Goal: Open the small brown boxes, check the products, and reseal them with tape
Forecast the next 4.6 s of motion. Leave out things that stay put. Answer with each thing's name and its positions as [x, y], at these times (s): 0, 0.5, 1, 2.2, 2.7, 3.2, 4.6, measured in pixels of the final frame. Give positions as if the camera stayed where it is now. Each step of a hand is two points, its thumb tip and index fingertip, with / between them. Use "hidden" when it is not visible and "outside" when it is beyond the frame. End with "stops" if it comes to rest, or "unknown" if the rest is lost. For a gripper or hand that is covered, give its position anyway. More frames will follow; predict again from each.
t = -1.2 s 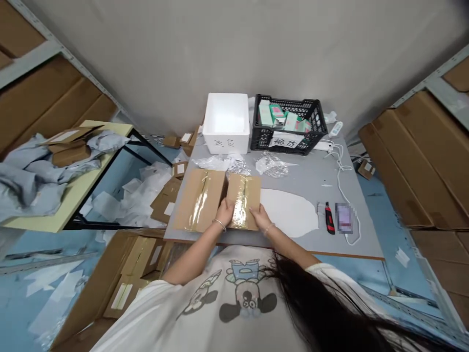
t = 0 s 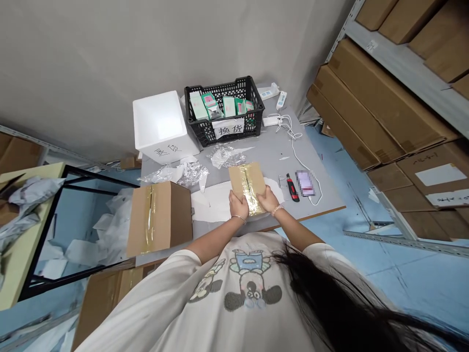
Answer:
small taped brown box: [248, 189] [251, 189] [248, 180] [248, 187] [247, 195] [248, 178] [246, 189]
left hand: [244, 197]/[231, 189] [231, 180]/[231, 179] [229, 185]/[231, 185] [232, 197]/[234, 199] [226, 181]/[232, 184] [228, 185]/[231, 184] [237, 204]/[237, 204]
right hand: [256, 194]/[260, 186] [261, 181]/[259, 180] [265, 179]/[262, 177] [264, 193]/[266, 190] [258, 176]/[253, 182] [265, 180]/[263, 175] [288, 192]/[292, 183]

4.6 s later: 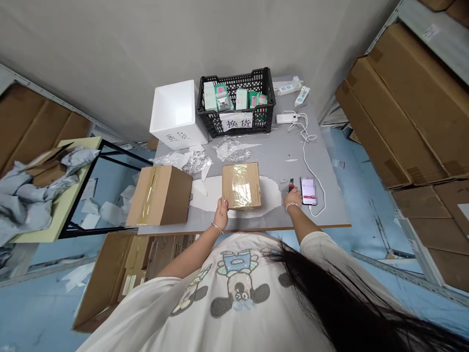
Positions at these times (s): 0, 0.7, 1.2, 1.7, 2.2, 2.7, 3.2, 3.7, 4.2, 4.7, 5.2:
red and black utility knife: [292, 188] [270, 188] [268, 180] [271, 201] [272, 218] [279, 183] [285, 208] [283, 200] [283, 192] stops
left hand: [226, 199]/[228, 199] [226, 179]/[227, 180] [223, 174]/[223, 166] [240, 209]/[233, 201] [241, 164]/[241, 161] [230, 193]/[224, 191] [231, 197]/[230, 182] [261, 204]/[258, 183] stops
right hand: [288, 197]/[295, 188] [265, 182]/[266, 184] [267, 167]/[264, 177] [263, 194]/[266, 199] [263, 207]/[266, 213] [271, 173]/[275, 181] [281, 200]/[284, 199] [280, 189]/[280, 192] [274, 182]/[276, 186] [274, 183]/[275, 182] [274, 187]/[276, 185]

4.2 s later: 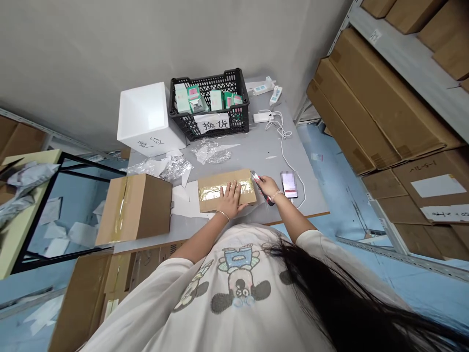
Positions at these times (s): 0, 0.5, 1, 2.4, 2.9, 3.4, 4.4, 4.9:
small taped brown box: [226, 190] [227, 190] [226, 189] [232, 183] stops
red and black utility knife: [263, 189] [263, 188] [263, 190] [256, 175] [250, 172] [232, 164] stops
left hand: [247, 203]/[241, 185] [246, 202]/[241, 184] [247, 201]/[241, 184] [220, 192]/[216, 198] [227, 179]/[219, 168] [229, 172]/[226, 161] stops
right hand: [254, 180]/[256, 184] [255, 181]/[256, 179] [254, 185]/[256, 182] [253, 164]/[253, 169] [244, 164]/[245, 165] [231, 169]/[234, 167] [226, 169]/[232, 169] [227, 173]/[233, 173]

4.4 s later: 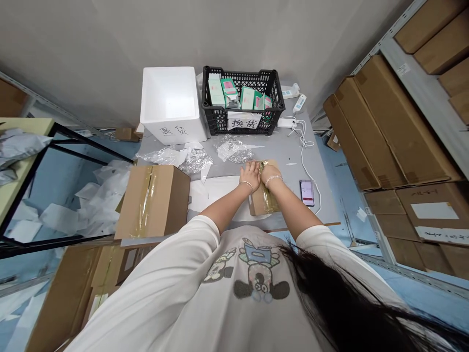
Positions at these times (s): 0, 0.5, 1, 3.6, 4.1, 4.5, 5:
small taped brown box: [264, 189] [264, 187] [265, 187] [266, 186] [256, 189] stops
red and black utility knife: [263, 167] [262, 170] [265, 169] [285, 217] [291, 206] [293, 200] [292, 200]
left hand: [259, 175]/[259, 164] [258, 175]/[257, 164] [259, 166]/[255, 162] [254, 162]/[255, 165] [228, 191]/[228, 194] [253, 201]/[244, 185] [266, 206]/[261, 188]
right hand: [258, 171]/[262, 171] [259, 176]/[263, 176] [265, 175]/[266, 175] [284, 221]/[284, 223] [290, 194]/[283, 197] [285, 188]/[285, 193] [280, 190]/[280, 193]

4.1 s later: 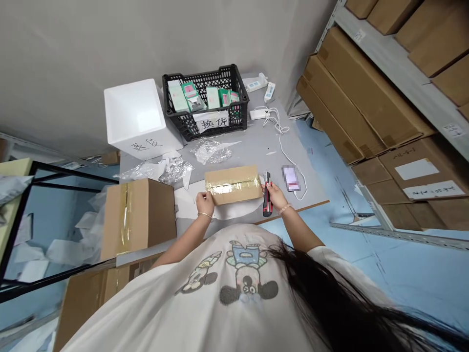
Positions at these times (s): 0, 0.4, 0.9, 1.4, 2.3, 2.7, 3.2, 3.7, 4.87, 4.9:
red and black utility knife: [267, 195] [271, 188] [270, 188] [279, 196] [269, 179] [269, 180] [274, 189] stops
left hand: [207, 193]/[209, 195] [231, 197]/[220, 184] [247, 199]/[239, 182] [247, 198]/[238, 182] [247, 197]/[237, 182] [245, 198]/[239, 184] [244, 198]/[240, 187] [235, 188]/[236, 180] [224, 160]/[219, 164] [224, 160]/[219, 164]
right hand: [266, 182]/[262, 186] [263, 178]/[263, 182] [259, 181]/[259, 184] [264, 191]/[268, 194] [260, 170]/[259, 174] [271, 185]/[271, 180] [247, 195]/[240, 187] [246, 197]/[241, 188] [248, 200]/[243, 192] [248, 201]/[243, 192]

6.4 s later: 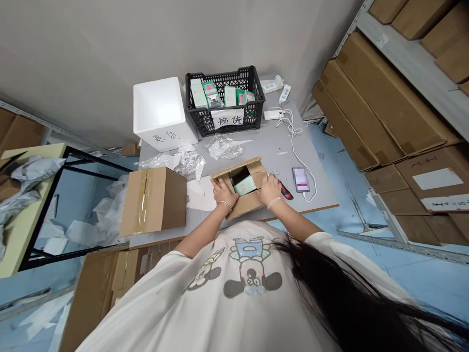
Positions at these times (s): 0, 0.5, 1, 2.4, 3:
left hand: [237, 195]/[219, 178] [215, 184]/[210, 166] [215, 192]/[220, 191] [225, 203]/[229, 202] [226, 203]/[227, 202]
right hand: [257, 190]/[264, 178] [267, 178]/[268, 180] [273, 173]/[274, 168] [267, 189]/[252, 176] [262, 181]/[258, 168]

